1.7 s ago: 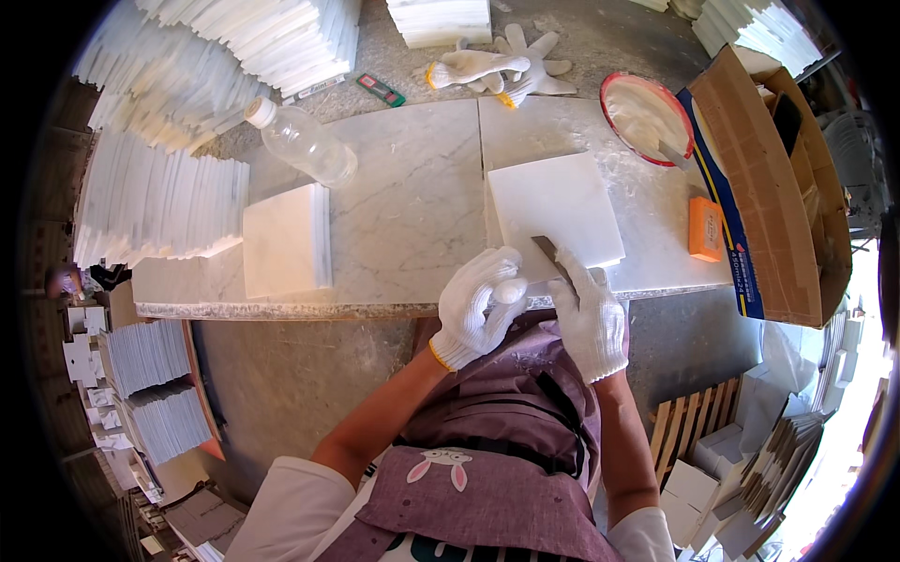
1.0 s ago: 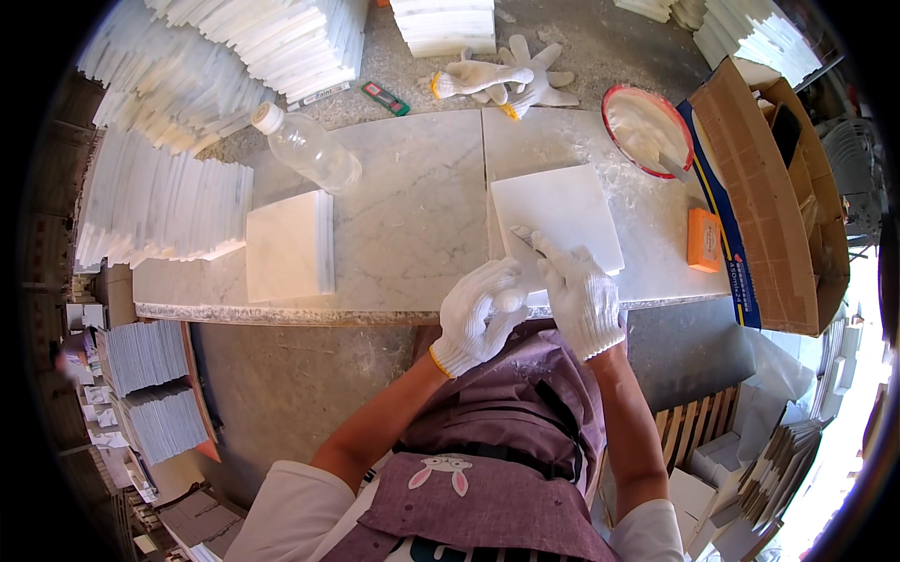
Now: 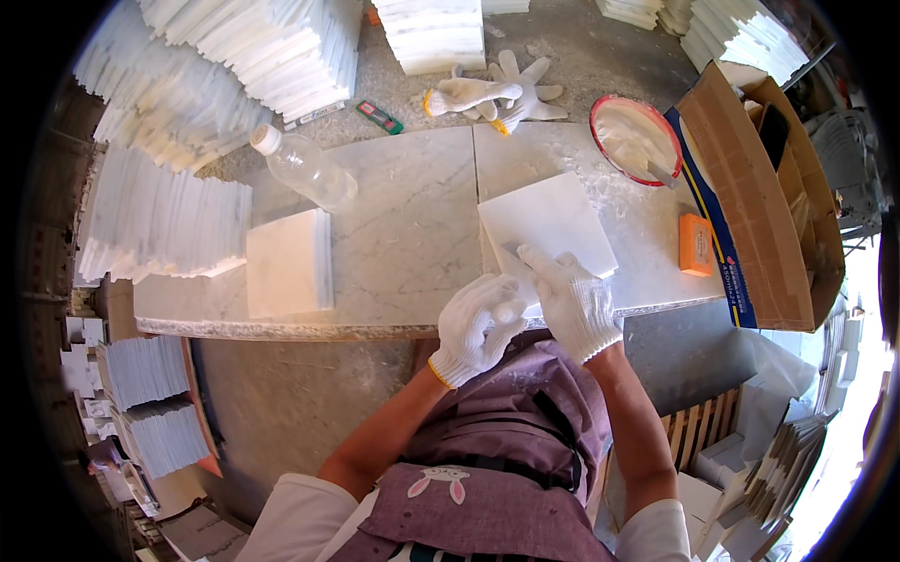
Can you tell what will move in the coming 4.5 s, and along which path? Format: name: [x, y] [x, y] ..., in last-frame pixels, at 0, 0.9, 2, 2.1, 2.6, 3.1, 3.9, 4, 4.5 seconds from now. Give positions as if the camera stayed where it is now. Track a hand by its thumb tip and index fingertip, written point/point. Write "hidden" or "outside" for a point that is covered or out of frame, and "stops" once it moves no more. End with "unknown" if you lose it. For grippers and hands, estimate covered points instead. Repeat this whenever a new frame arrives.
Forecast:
flat metal scraper blade: [517, 254] [550, 297] [527, 352] [530, 353] [528, 353] [529, 352] [531, 351] [537, 348] [539, 350]
small white glue squeeze bottle: [506, 309] [477, 292] [473, 253] [474, 253] [474, 252] [474, 253] [423, 229] [418, 212] [415, 202]
left hand: [520, 319]/[513, 294] [493, 303]/[485, 282] [454, 257]/[468, 237] [455, 257]/[469, 236] [457, 257]/[469, 238] [459, 255]/[470, 237] [433, 243]/[416, 220] [429, 223]/[410, 205] [423, 218]/[404, 192]
right hand: [544, 277]/[530, 253] [566, 325]/[564, 294] [540, 378]/[528, 353] stops

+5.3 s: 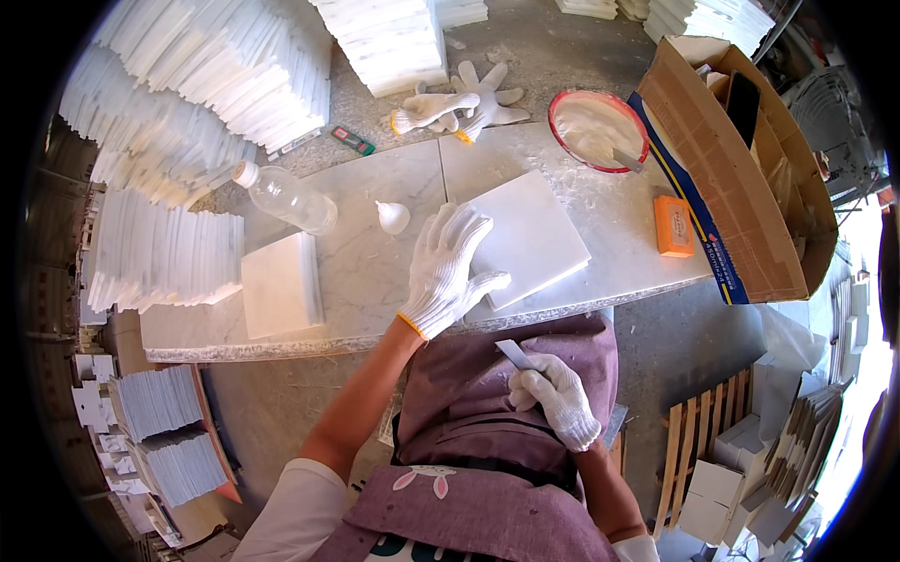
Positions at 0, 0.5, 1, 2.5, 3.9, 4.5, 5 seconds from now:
square white marble tile: [523, 239] [522, 240] [518, 238] [503, 240] [496, 248] stops
flat metal scraper blade: [516, 357] [544, 338] [531, 326] [575, 292] [529, 239] [524, 258] [522, 247]
left hand: [494, 267]/[486, 223] [474, 259]/[473, 240] [465, 231]/[458, 207] [481, 309]/[466, 271] [532, 325]/[535, 296] stops
right hand: [529, 372]/[519, 376] [549, 357]/[539, 352] [543, 344]/[540, 327] [580, 325]/[588, 291] [559, 260]/[549, 235] [557, 276]/[542, 255] [557, 253]/[540, 237]

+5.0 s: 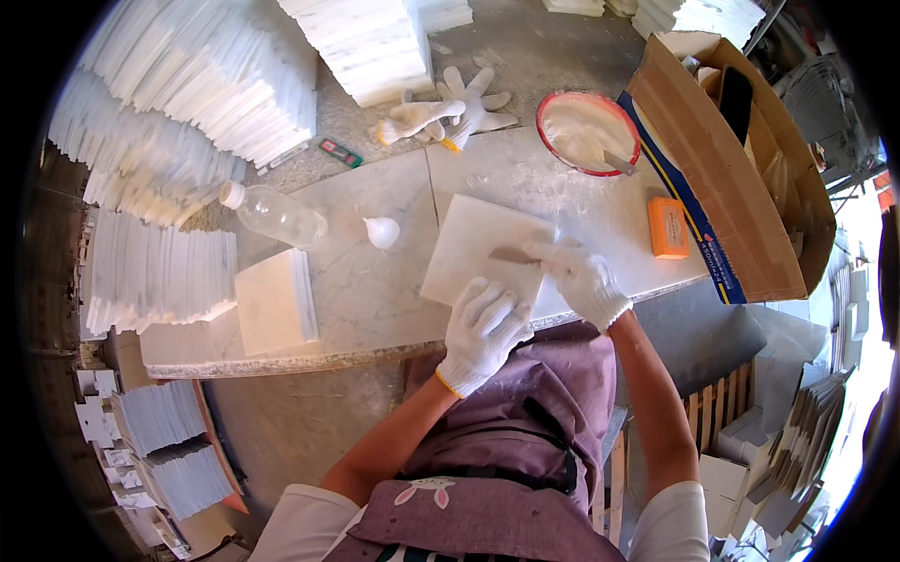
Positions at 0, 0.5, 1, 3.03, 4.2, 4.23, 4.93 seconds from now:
flat metal scraper blade: [515, 256] [516, 266] [534, 359] [494, 310] [451, 321] [446, 318] [429, 329]
flat metal scraper blade: [620, 164] [620, 164] [620, 164] [620, 164] [633, 168] [614, 193] [438, 338]
left hand: [528, 330]/[531, 308] [522, 330]/[526, 316] [482, 355]/[478, 340] [506, 339]/[511, 327] [449, 359]/[452, 350] [444, 357]/[447, 349] [416, 359]/[420, 355]
right hand: [550, 261]/[532, 245] [551, 272]/[532, 257] [570, 366]/[550, 346] [531, 333]/[523, 309] [646, 185]/[640, 159] [636, 213]/[630, 183] [451, 351]/[442, 325]

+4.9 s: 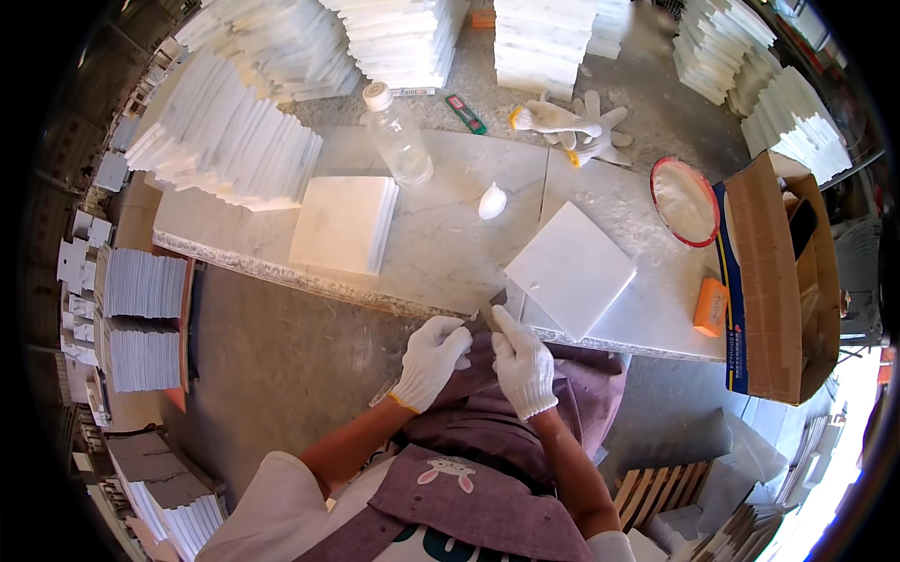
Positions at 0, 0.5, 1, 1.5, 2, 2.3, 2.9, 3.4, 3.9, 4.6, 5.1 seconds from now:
flat metal scraper blade: [485, 309] [484, 309] [487, 309] [489, 307] [482, 312] [493, 311] [494, 309] [493, 308] [495, 307] [486, 316] [513, 319]
flat metal scraper blade: [492, 320] [484, 326] [480, 331] [482, 325] [498, 305] [497, 325] [490, 326] [490, 324] [498, 324] [507, 314] [539, 308]
left hand: [463, 332]/[464, 329] [466, 331]/[466, 328] [466, 329]/[466, 326] [466, 327]/[467, 324] [465, 328]/[465, 314] [461, 334]/[473, 321] [462, 337]/[473, 325] [459, 334]/[471, 321] [460, 333]/[474, 320] [465, 328]/[475, 321] [479, 336]/[482, 323]
right hand: [498, 337]/[500, 310] [497, 337]/[500, 312] [495, 341]/[493, 315] [500, 340]/[500, 312] [513, 337]/[513, 311] [510, 343]/[509, 316] [512, 342]/[507, 316] [516, 342]/[511, 319] [523, 342]/[516, 318] [516, 345]/[518, 318] [546, 343]/[564, 304]

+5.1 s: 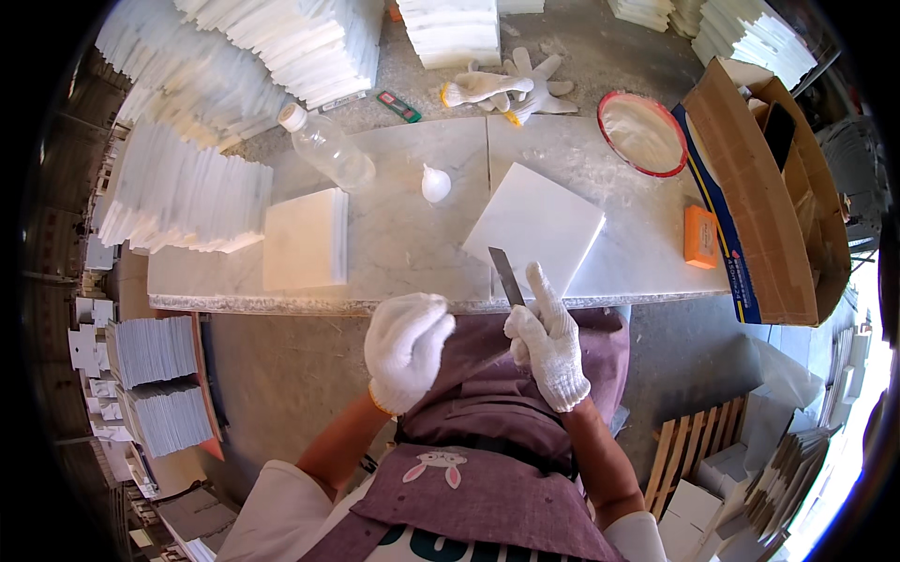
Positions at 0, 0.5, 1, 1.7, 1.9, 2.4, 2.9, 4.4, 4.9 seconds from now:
flat metal scraper blade: [481, 295] [510, 292] [492, 277] [495, 267] [534, 253] [496, 255] [561, 302] [470, 305] [472, 293]
flat metal scraper blade: [506, 278] [514, 279] [601, 238] [550, 265] [551, 268] [550, 272] [522, 276] [486, 289] [468, 307]
left hand: [447, 320]/[443, 307] [467, 312]/[469, 303] [462, 315]/[457, 304] [504, 300]/[500, 286] [505, 294]/[508, 275] [491, 281]/[488, 268] [515, 315]/[520, 309] [452, 327]/[451, 317] [452, 320]/[446, 309]
right hand: [521, 312]/[534, 268] [530, 319]/[546, 267] [616, 280]/[618, 241] [564, 309]/[593, 256] [563, 310]/[594, 257] [559, 313]/[593, 265] [516, 327]/[533, 283] [492, 310]/[493, 279] [484, 322]/[480, 290]

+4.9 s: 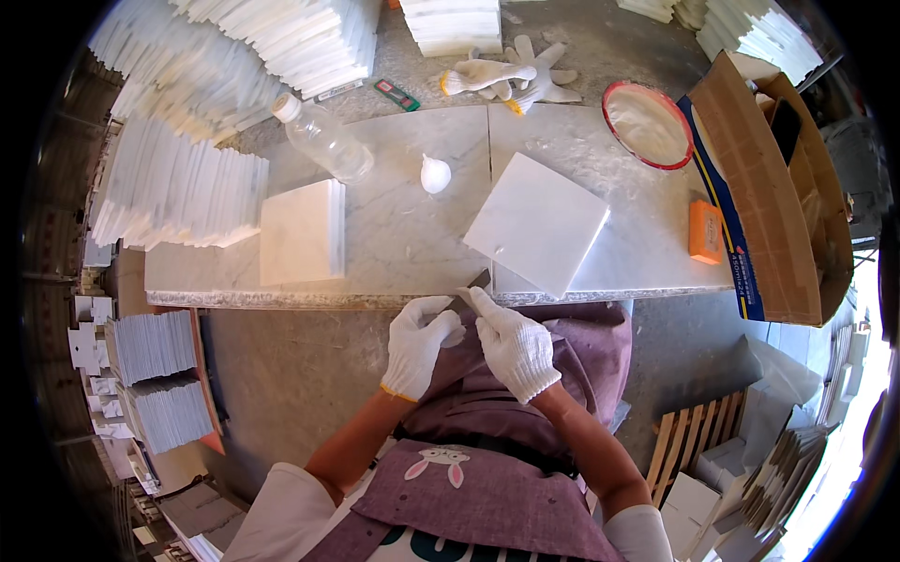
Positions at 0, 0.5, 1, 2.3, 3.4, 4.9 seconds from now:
flat metal scraper blade: [474, 287] [474, 285] [473, 297] [579, 199] [618, 119] [618, 119]
flat metal scraper blade: [470, 301] [474, 297] [495, 282] [644, 201] [677, 152] [677, 152]
left hand: [453, 314]/[447, 302] [456, 314]/[448, 300] [449, 319]/[458, 305] [531, 213]/[543, 190] [529, 361]/[555, 307] [426, 330]/[429, 319]
right hand: [486, 317]/[482, 284] [495, 310]/[487, 278] [508, 309]/[503, 279] [670, 229]/[663, 210] [593, 255]/[605, 205] [502, 382]/[494, 378]

